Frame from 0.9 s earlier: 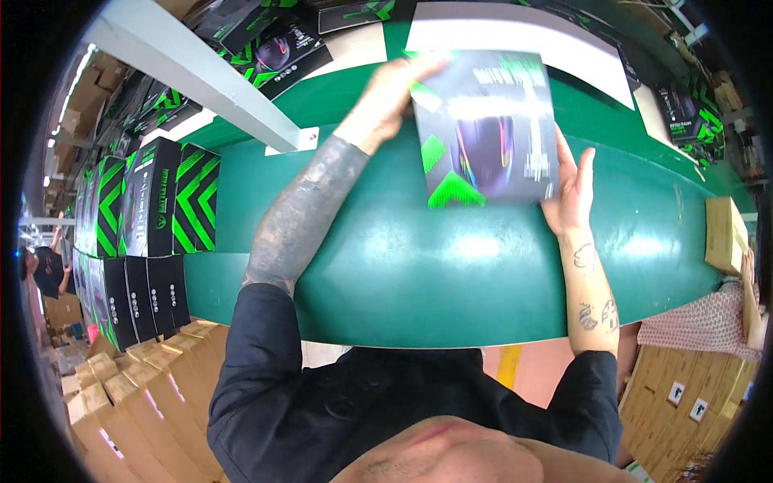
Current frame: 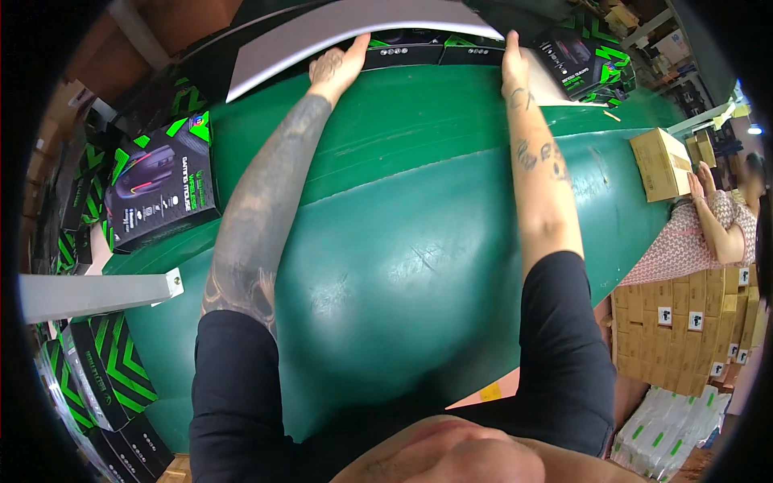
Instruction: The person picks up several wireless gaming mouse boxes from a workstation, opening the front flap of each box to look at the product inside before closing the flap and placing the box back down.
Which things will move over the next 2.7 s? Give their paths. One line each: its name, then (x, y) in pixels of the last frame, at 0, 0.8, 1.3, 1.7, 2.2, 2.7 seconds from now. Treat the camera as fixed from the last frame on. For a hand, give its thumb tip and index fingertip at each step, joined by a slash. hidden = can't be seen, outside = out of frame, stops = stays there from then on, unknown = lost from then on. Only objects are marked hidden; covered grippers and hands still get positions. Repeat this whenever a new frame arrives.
black and green gaming mouse box: (402, 50) (273, 259) (261, 280) (273, 316) (269, 328) (269, 328)
black and green gaming mouse box: (472, 50) (410, 247) (397, 254) (440, 260) (401, 297) (408, 376)
left hand: (358, 37)/(328, 48) (241, 324)/(203, 289) (157, 196)/(179, 195) (67, 332)/(127, 363) (357, 249)/(335, 198) (136, 252)/(228, 300)
right hand: (492, 32)/(502, 49) (455, 243)/(470, 188) (474, 161)/(440, 146) (575, 219)/(523, 146) (486, 175)/(437, 169) (646, 284)/(553, 167)

